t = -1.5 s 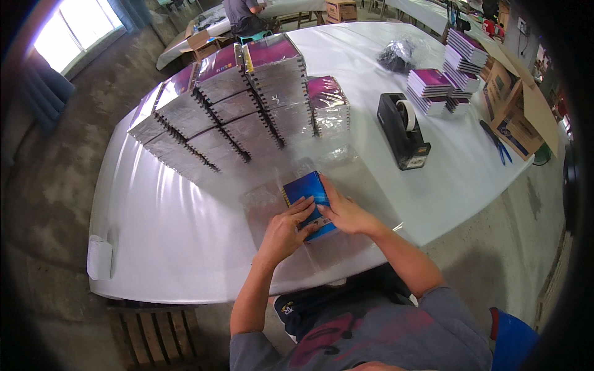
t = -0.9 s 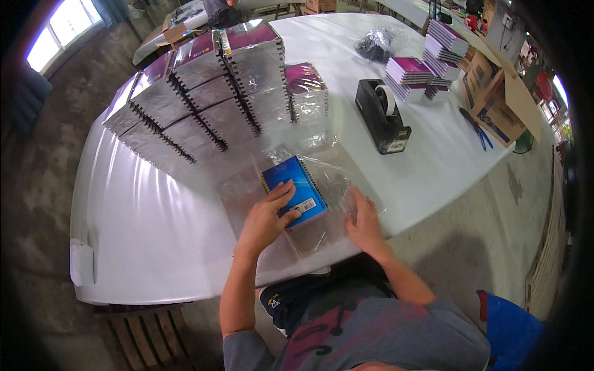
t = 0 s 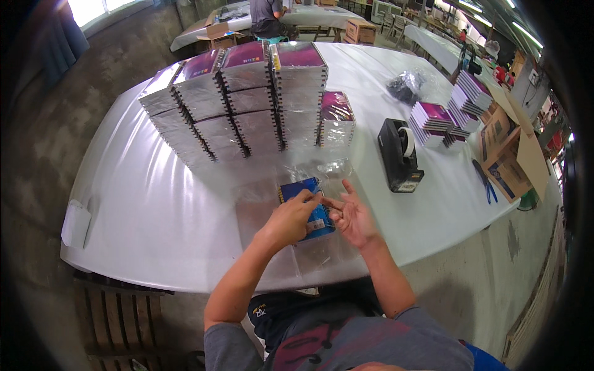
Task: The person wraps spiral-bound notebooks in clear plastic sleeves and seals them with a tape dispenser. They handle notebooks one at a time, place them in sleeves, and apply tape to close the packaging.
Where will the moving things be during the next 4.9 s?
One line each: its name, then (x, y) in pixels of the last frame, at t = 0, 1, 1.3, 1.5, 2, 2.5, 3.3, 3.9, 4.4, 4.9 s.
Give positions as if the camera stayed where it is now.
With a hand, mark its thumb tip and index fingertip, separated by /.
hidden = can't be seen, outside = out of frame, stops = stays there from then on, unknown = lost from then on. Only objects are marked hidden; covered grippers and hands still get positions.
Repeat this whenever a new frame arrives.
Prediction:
left hand: (308, 229)/(319, 196) (311, 232)/(311, 202) (311, 231)/(291, 195) (318, 233)/(302, 194) (325, 232)/(311, 194) (306, 222)/(298, 196) (301, 221)/(294, 190) (303, 222)/(294, 193) (304, 222)/(295, 194) (324, 236)/(257, 193)
right hand: (344, 194)/(342, 181) (322, 209)/(292, 195) (321, 211)/(311, 205) (319, 210)/(317, 205) (317, 215)/(307, 203) (314, 216)/(303, 186) (422, 158)/(416, 159) (364, 194)/(357, 174) (298, 209)/(297, 156) (318, 220)/(323, 188)

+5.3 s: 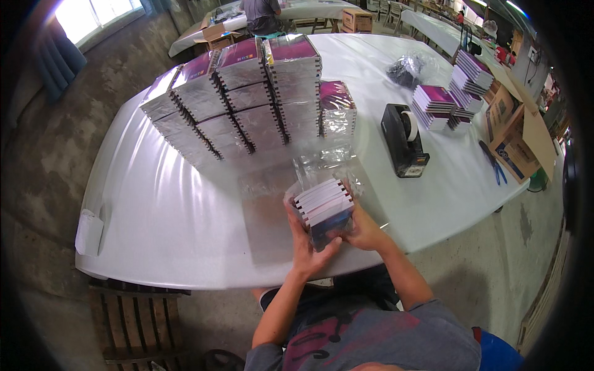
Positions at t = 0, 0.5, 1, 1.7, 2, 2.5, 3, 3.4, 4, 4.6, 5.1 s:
left hand: (343, 240)/(289, 197) (325, 249)/(297, 211) (315, 240)/(322, 211) (312, 196)/(318, 177) (314, 170)/(320, 166) (311, 174)/(320, 166) (329, 243)/(329, 202) (320, 246)/(327, 203) (314, 245)/(326, 204) (308, 260)/(335, 216) (310, 250)/(336, 216)
right hand: (328, 235)/(339, 185) (340, 246)/(353, 185) (346, 240)/(342, 196) (353, 228)/(333, 207) (351, 228)/(331, 207) (351, 230)/(331, 207) (351, 235)/(332, 205) (428, 150)/(431, 149) (431, 156)/(424, 158) (353, 200)/(338, 144) (342, 192)/(322, 143)

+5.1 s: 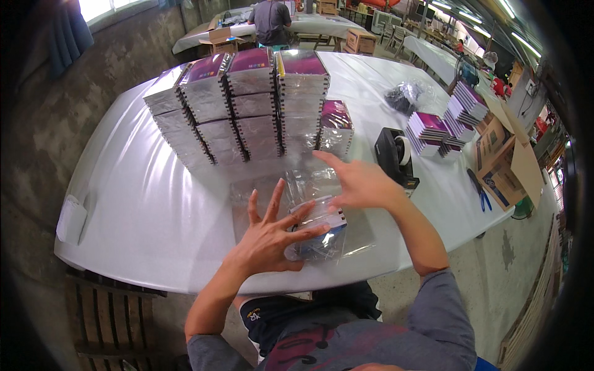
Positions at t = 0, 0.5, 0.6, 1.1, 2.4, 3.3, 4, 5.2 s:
stack of spiral notebooks with blue and purple covers: (317, 227) (316, 222) (314, 221) (315, 222) (320, 223) (318, 222) (318, 221) (331, 223)
clear plastic wrapping sheet: (318, 230) (315, 222) (314, 221) (315, 222) (320, 223) (318, 222) (318, 221) (334, 229)
left hand: (297, 263)/(327, 231) (317, 212)/(297, 177) (323, 229)/(286, 175) (325, 229)/(283, 179) (319, 239)/(323, 224) (316, 239)/(322, 223) (319, 240)/(313, 211) (330, 230)/(331, 177)
right hand: (334, 209)/(320, 159) (331, 225)/(328, 217) (328, 224)/(325, 216) (327, 220)/(327, 212) (404, 177)/(407, 165) (415, 199)/(415, 193) (334, 228)/(327, 241) (282, 290)/(280, 276)

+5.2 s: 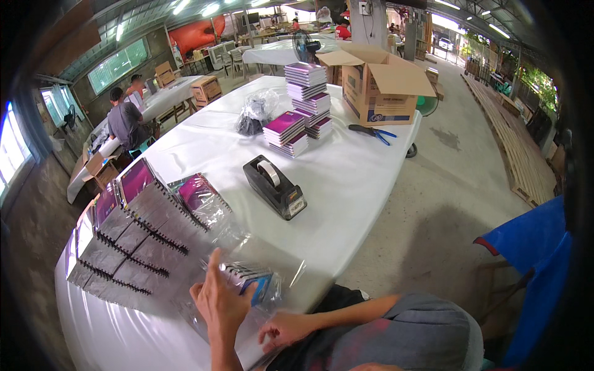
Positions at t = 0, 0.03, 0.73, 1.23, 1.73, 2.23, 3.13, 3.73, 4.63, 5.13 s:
stack of spiral notebooks with blue and purple covers: (246, 283) (245, 279) (237, 302) stops
clear plastic wrapping sheet: (252, 286) (252, 282) (237, 300) (243, 297) stops
left hand: (251, 288)/(213, 254) (248, 288)/(206, 254) (261, 316)/(216, 301) (258, 334)/(217, 324) (267, 327)/(238, 306) (263, 332)/(249, 300) (261, 334)/(255, 298) (262, 336)/(256, 299) (262, 338)/(256, 297) (262, 319)/(251, 304)
right hand: (266, 350)/(258, 340) (268, 356)/(252, 345) (251, 304)/(234, 292) (280, 291)/(256, 265) (284, 313)/(253, 310) (244, 283)/(236, 282) (281, 184)/(286, 192) (305, 202)/(307, 200) (266, 282)/(211, 254) (245, 305)/(240, 304)

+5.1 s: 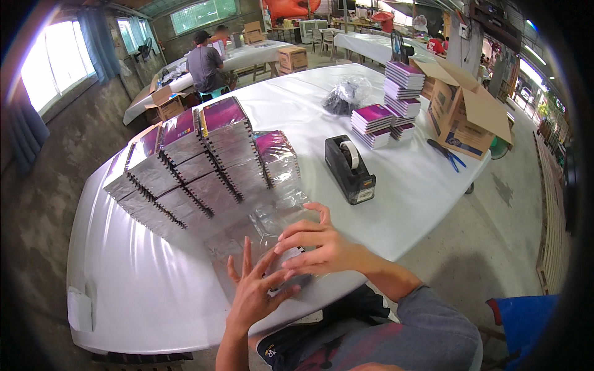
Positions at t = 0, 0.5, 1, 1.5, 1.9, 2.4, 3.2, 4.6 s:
left hand: (296, 291)/(292, 272) (279, 255)/(277, 248) (273, 258)/(271, 255) (278, 264)/(256, 237) (287, 281)/(286, 261) (284, 281)/(287, 267) (284, 281)/(287, 267) (288, 289)/(287, 264)
right hand: (292, 271)/(289, 268) (279, 272)/(280, 208) (280, 254)/(272, 211) (284, 258)/(282, 252) (305, 273)/(296, 272) (364, 177)/(368, 178) (378, 192)/(374, 195) (294, 276)/(297, 292)

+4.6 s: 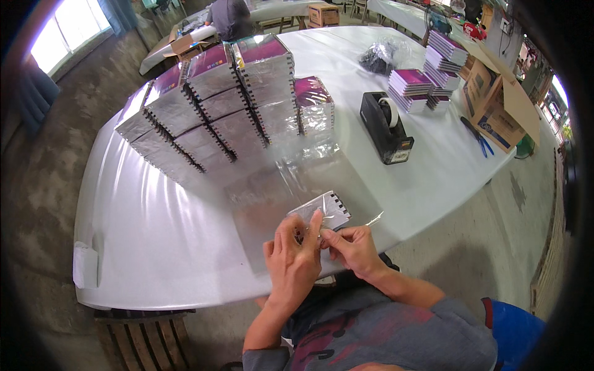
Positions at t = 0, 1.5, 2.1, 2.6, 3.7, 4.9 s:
stack of spiral notebooks with blue and purple covers: (320, 217) (318, 68) (314, 84) stops
clear plastic wrapping sheet: (320, 217) (318, 68) (314, 84) stops
stack of purple spiral notebooks: (411, 83) (411, 83) (411, 83) (411, 82) (387, 82) (310, 216)
left hand: (314, 246)/(318, 217) (297, 228)/(272, 187) (297, 232)/(273, 192) unknown
right hand: (324, 231)/(323, 249) (330, 60)/(324, 62) (380, 86)/(384, 58) (403, 99)/(398, 77) (399, 107)/(408, 53) (313, 238)/(314, 200)

